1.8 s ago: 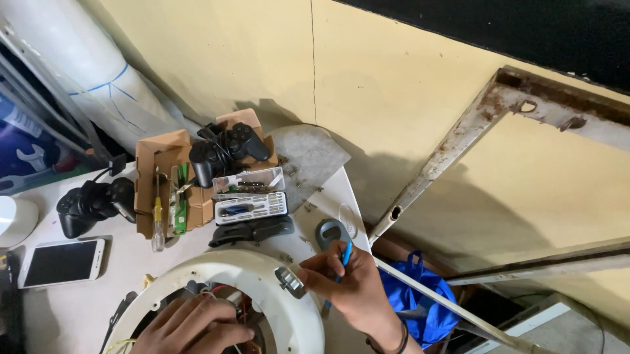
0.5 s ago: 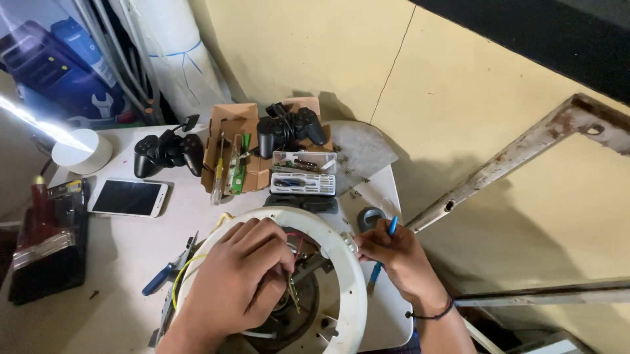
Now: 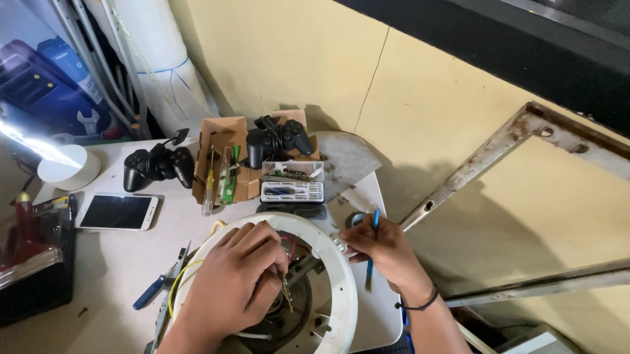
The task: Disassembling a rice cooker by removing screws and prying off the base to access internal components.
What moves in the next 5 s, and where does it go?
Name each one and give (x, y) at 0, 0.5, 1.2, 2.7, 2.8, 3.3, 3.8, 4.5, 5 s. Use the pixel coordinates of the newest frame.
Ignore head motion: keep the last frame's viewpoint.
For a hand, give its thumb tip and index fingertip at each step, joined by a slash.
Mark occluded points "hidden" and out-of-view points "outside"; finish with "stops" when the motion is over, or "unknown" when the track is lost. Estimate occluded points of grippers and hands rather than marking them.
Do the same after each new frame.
white rice cooker body: (268, 293) (271, 289) (274, 286) (265, 314) (265, 314) (268, 306) (269, 309) (268, 305) (272, 317)
small blue-handled brush: (372, 250) (356, 251) (357, 253) (355, 246) (358, 245) (368, 257) (370, 261) (373, 253) (386, 267)
left hand: (273, 270)/(276, 273) (276, 269)/(278, 275) (279, 265)/(280, 272) (296, 275)/(294, 267) (298, 279)/(297, 266) (294, 274)/(292, 286) (293, 271)/(296, 276) (307, 288)/(303, 266) (313, 282)/(313, 281)
right hand: (342, 236)/(368, 243) (342, 237)/(338, 239) (339, 240)/(347, 246) (310, 259)/(353, 263) (309, 257)/(357, 261) (344, 233)/(367, 253) (346, 243)/(370, 253) (344, 241)/(378, 242) (349, 289)/(382, 285)

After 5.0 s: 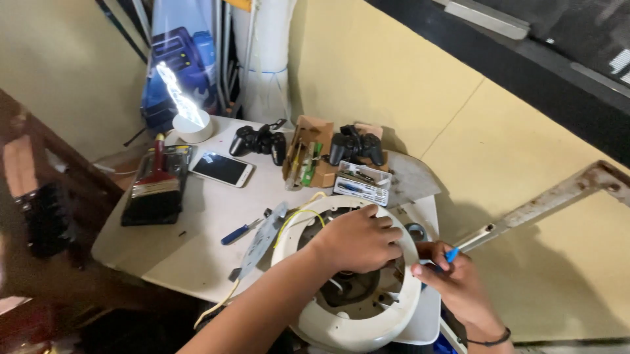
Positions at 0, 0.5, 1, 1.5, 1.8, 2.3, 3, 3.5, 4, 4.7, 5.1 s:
white rice cooker body: (346, 271) (355, 279) (375, 278) (387, 283) (394, 282) (347, 281) (285, 259) (279, 236) stops
gray round metal base plate: (261, 241) (261, 241) (261, 241) (258, 225) (237, 184) (349, 265) (289, 243) (278, 222) stops
small blue-handled brush: (451, 257) (463, 280) (493, 289) (493, 288) (503, 301) (443, 317) (357, 298) (341, 276) (398, 288) (376, 271) (389, 276)
left hand: (389, 251)/(388, 251) (325, 340)/(316, 296) (317, 339)/(305, 311) (232, 251)/(237, 230) (197, 222)/(200, 203) (348, 330)/(354, 287) (252, 293)/(274, 260) (251, 246)/(261, 235) (253, 262)/(254, 240) (324, 336)/(321, 324) (322, 324)/(319, 315)
right hand: (415, 267)/(444, 271) (427, 286)/(458, 294) (451, 290)/(480, 306) (460, 300)/(477, 307) (481, 313)/(443, 291) (388, 349)/(418, 311) (293, 325)/(343, 300) (288, 298)/(330, 283) (384, 290)/(388, 288) (365, 271)/(367, 258) (346, 276)/(346, 256)

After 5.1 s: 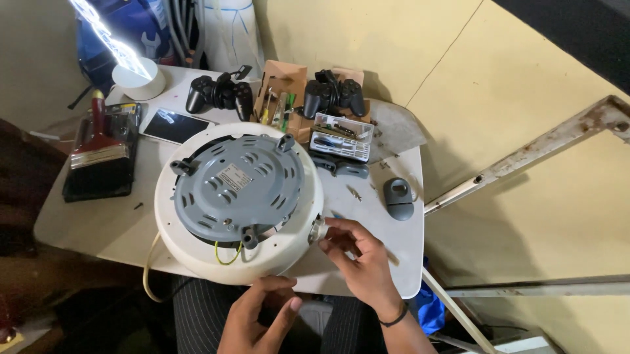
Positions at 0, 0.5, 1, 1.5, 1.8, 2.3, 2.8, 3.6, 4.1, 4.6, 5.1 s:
white rice cooker body: (239, 204) (241, 206) (243, 207) (243, 207) (247, 204) (257, 206) (256, 205) (251, 209) (241, 214) (228, 216) (196, 225)
gray round metal base plate: (238, 186) (238, 186) (234, 176) (236, 173) (240, 186) (244, 189) (246, 185) (233, 191) (233, 191) (233, 191) (208, 191)
left hand: (297, 299)/(295, 287) (301, 297)/(292, 286) (243, 224)/(246, 223) (235, 216)/(235, 214) (279, 265)/(260, 252) (339, 256)/(261, 241) (361, 259)/(285, 221) (324, 300)/(299, 287) (303, 269)/(297, 265) (284, 257)/(274, 240) (275, 262)/(238, 245)
right hand: (324, 244)/(324, 222) (320, 245)/(324, 226) (334, 240)/(339, 226) (328, 243)/(328, 236) (318, 249)/(326, 233) (328, 245)/(319, 237) (320, 244)/(316, 240) (320, 250)/(301, 242) (319, 245)/(297, 239) (300, 249)/(294, 241) (274, 267)/(273, 258)

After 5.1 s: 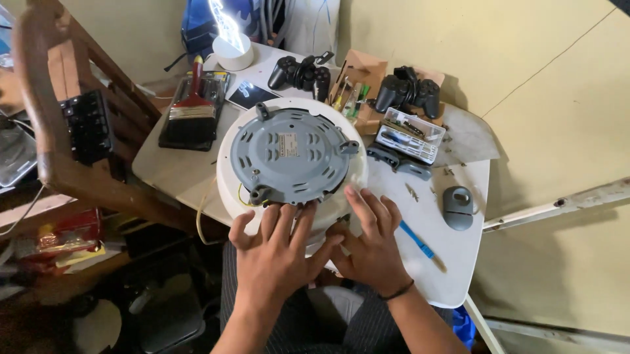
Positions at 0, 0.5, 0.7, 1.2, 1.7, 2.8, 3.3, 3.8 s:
white rice cooker body: (291, 175) (299, 170) (304, 167) (316, 168) (307, 169) (324, 168) (346, 172) (348, 170)
gray round metal base plate: (289, 154) (292, 155) (291, 154) (287, 150) (276, 145) (274, 157) (268, 149) (271, 152)
left hand: (339, 230)/(310, 207) (342, 216)/(323, 196) (339, 226)/(329, 197) (300, 213)/(329, 195) (299, 186)/(313, 180) (306, 209)/(290, 227) (314, 199)/(327, 180) (331, 204)/(326, 186)
right hand: (334, 237)/(332, 230) (327, 239)/(340, 229) (335, 240)/(337, 227) (343, 240)/(339, 232) (339, 210)/(343, 198) (350, 241)/(349, 223) (357, 245)/(355, 223) (359, 241)/(356, 222)

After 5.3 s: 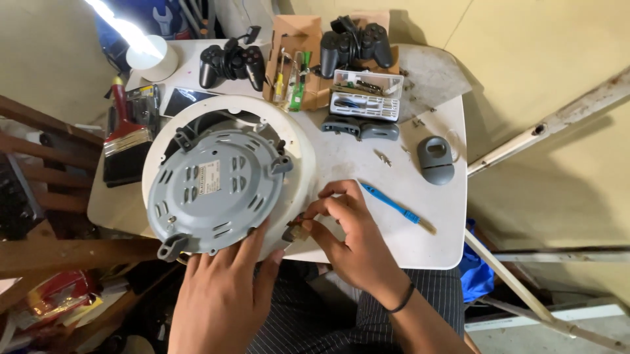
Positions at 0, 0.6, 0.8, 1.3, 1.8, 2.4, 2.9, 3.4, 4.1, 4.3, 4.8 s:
white rice cooker body: (230, 179) (221, 186) (219, 187) (220, 188) (219, 187) (219, 186) (221, 184) (220, 184) (222, 184) (226, 186) (230, 183)
left hand: (281, 258)/(266, 207) (283, 285)/(266, 275) (310, 277)/(305, 260) (293, 271)/(286, 243) (285, 249)/(279, 248) (282, 248)/(276, 251) (283, 243)/(274, 245) (281, 252)/(280, 234) (279, 240)/(282, 226) (282, 239)/(285, 234) (294, 232)/(292, 240)
right hand: (306, 222)/(304, 220) (303, 224)/(297, 227) (303, 223)/(300, 224) (307, 220)/(302, 221) (304, 224)/(300, 214) (302, 228)/(299, 217) (300, 230)/(299, 216) (304, 224)/(299, 218) (306, 232)/(306, 223) (314, 231)/(316, 223) (312, 233)/(308, 226)

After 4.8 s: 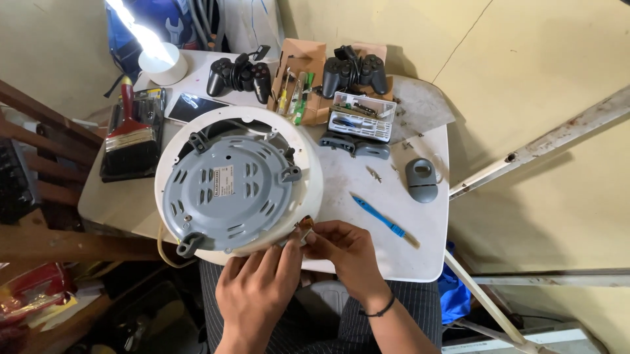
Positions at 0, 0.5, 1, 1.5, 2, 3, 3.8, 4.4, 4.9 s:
left hand: (297, 233)/(295, 241) (298, 237)/(299, 235) (295, 257)/(294, 248) (314, 280)/(291, 247) (331, 284)/(312, 258) (292, 269)/(277, 259) (317, 293)/(301, 255) (293, 243)/(310, 269) (290, 238)/(312, 218)
right hand: (311, 238)/(306, 232) (311, 238)/(309, 251) (305, 232)/(302, 232) (301, 224)/(311, 231) (309, 242)/(298, 238) (297, 236)/(297, 232) (297, 231)/(297, 223) stops

